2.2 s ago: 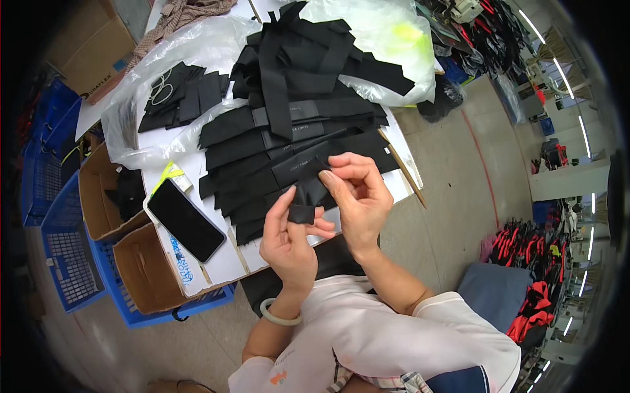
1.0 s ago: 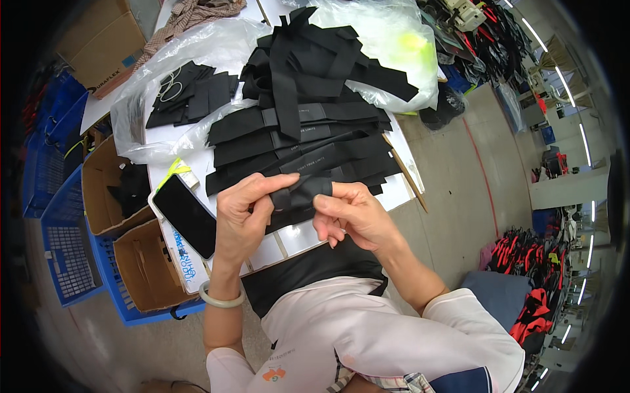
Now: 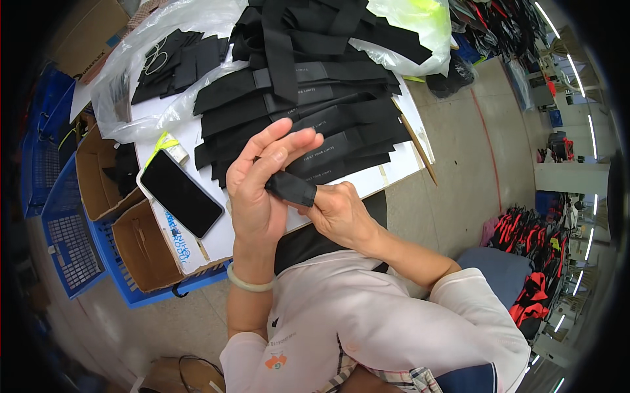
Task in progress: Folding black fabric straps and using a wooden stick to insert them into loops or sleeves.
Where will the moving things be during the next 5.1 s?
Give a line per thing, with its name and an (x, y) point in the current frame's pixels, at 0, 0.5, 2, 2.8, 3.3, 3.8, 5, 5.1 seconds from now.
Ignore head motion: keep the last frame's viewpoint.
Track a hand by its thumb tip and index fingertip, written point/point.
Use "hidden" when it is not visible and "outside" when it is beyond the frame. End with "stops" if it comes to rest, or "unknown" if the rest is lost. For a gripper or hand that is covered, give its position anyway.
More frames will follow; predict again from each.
black printed fabric sleeve: (289, 187) (279, 185) (286, 187) (291, 180) (302, 182) (295, 170) (298, 108) (294, 109)
wooden stick: (415, 140) (415, 140) (415, 140) (415, 140) (415, 140) (415, 140) (398, 167) (379, 179)
left hand: (280, 149)/(287, 123) (238, 140)/(259, 176) (330, 167)/(337, 199) (286, 132)/(296, 176) (301, 146)/(302, 175) (303, 134)/(301, 169) (288, 71)/(299, 93) (285, 69)/(294, 94)
right hand: (295, 195)/(295, 191) (281, 191)/(279, 190) (303, 195)/(291, 225) (306, 206)/(302, 196) (323, 215)/(308, 190) (300, 195)/(297, 179) (436, 232)/(438, 216) (427, 234)/(429, 213)

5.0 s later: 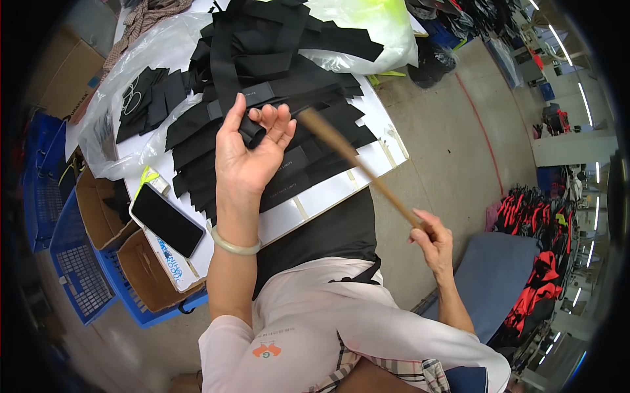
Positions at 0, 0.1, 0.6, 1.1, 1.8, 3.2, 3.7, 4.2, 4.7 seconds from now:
black printed fabric sleeve: (251, 132) (247, 134) (261, 137) (193, 127) (212, 121) (236, 112) (312, 162) (326, 173) (240, 158)
wooden stick: (364, 170) (342, 185) (284, 148) (284, 164) (268, 157) (297, 155) (376, 135) (383, 143) (383, 143)
left hand: (238, 98)/(248, 118) (234, 98)/(243, 120) (309, 129)/(305, 168) (205, 110)/(240, 152) (185, 127)/(248, 164) (209, 104)/(218, 111) (309, 145)/(295, 153) (333, 193)/(326, 186) (196, 179)/(213, 139)
right hand: (418, 230)/(418, 213) (406, 233)/(404, 212) (354, 217)/(348, 188) (359, 225)/(349, 203) (335, 216)/(321, 195) (367, 215)/(356, 228) (391, 153)/(392, 144) (330, 139)/(331, 143) (277, 167)/(290, 166)

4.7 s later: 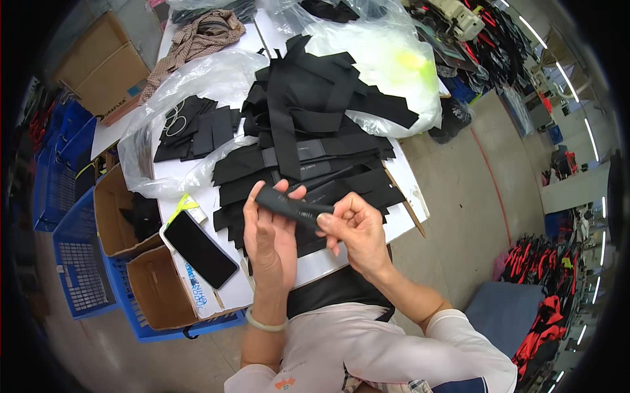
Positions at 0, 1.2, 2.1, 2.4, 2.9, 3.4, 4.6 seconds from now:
black printed fabric sleeve: (293, 207) (313, 226) (291, 217) (289, 224) (267, 225) (266, 213) (286, 231)
long black fabric strap: (281, 126) (360, 239) (368, 247) (362, 250) (327, 266) (313, 254) (310, 275)
left hand: (257, 222)/(267, 184) (338, 221)/(340, 218) (279, 188)/(289, 199) (273, 197)/(284, 205) (250, 194)/(263, 200) (269, 193)/(274, 209) (302, 219)/(311, 230)
right hand: (323, 218)/(335, 218) (348, 244)/(355, 221) (350, 241)/(360, 238) (345, 236)/(354, 236) (312, 272)/(316, 253) (316, 260)/(306, 243) (333, 226)/(330, 209)

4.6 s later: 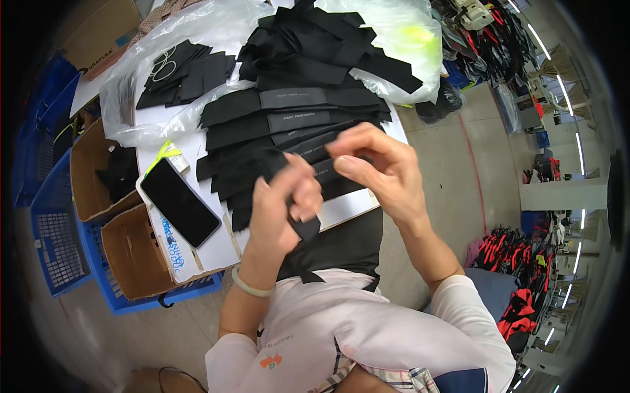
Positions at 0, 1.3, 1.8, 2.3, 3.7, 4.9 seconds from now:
black printed fabric sleeve: (281, 180) (262, 174) (290, 174) (318, 194) (346, 204) (294, 180)
long black fabric strap: (306, 230) (323, 205) (335, 231) (344, 241) hidden (345, 220)
left hand: (300, 168)/(308, 180) (266, 144)/(269, 164) (329, 172)/(332, 174) (357, 198)/(353, 199) (370, 220)/(368, 209) (252, 141)/(284, 154)
right hand: (335, 176)/(332, 158) (308, 223)/(307, 202) (320, 232)/(318, 214) (354, 241)/(357, 217) (373, 219)/(364, 170) (326, 222)/(336, 206)

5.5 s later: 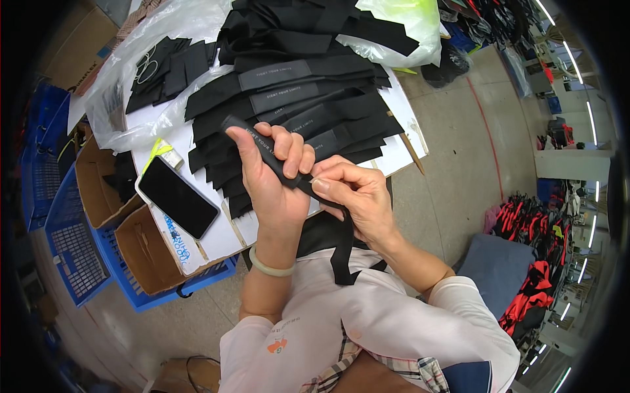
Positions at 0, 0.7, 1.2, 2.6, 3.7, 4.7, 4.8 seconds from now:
black printed fabric sleeve: (266, 152) (275, 202) (278, 175) (343, 238) (351, 225) (341, 248) (340, 241)
long black fabric strap: (343, 218) (345, 235) (345, 226) (376, 218) (372, 218) (361, 243) (356, 236)
left hand: (222, 134)/(265, 133) (338, 202)/(318, 176) (331, 165)/(337, 165) (336, 208)/(380, 247) (352, 226)/(368, 208) (346, 237)/(347, 229) (343, 234)/(343, 227)
right hand: (320, 187)/(313, 184) (326, 244)/(324, 235) (327, 227)/(332, 217) (382, 221)/(370, 217) (398, 205)/(385, 202) (373, 227)/(370, 226) (369, 221)/(364, 221)

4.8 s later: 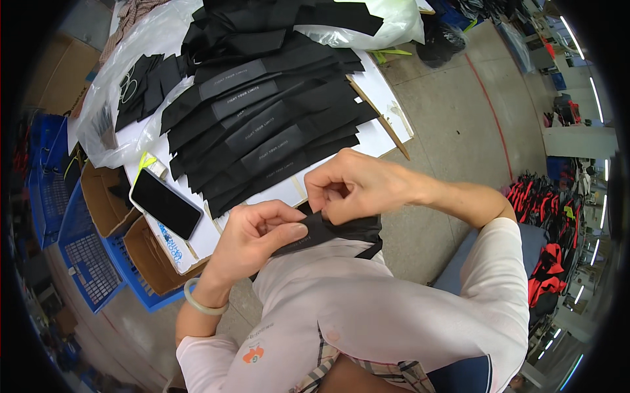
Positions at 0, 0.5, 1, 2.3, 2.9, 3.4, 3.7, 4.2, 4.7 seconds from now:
black printed fabric sleeve: (300, 238) (296, 266) (297, 229) (260, 155) (268, 157) (258, 168) (248, 170) (251, 174) (224, 148)
long black fabric strap: (317, 232) (285, 274) (298, 219) (260, 155) (268, 157) (262, 171) (264, 176) (260, 180) (252, 161)
left hand: (302, 230)/(305, 222) (301, 231)/(300, 237) (284, 203)/(282, 209) (238, 119)/(249, 110) (254, 130)/(255, 146) (210, 125)/(233, 119) (216, 129)/(223, 120) (223, 137)/(241, 130) (219, 139)/(229, 121)
right hand: (329, 215)/(325, 215) (333, 214)/(323, 219) (322, 173)/(320, 170) (281, 177)/(285, 175) (280, 176)/(286, 184) (300, 205)/(311, 206) (320, 210)/(329, 211) (280, 194)/(291, 197) (294, 172)/(308, 183)

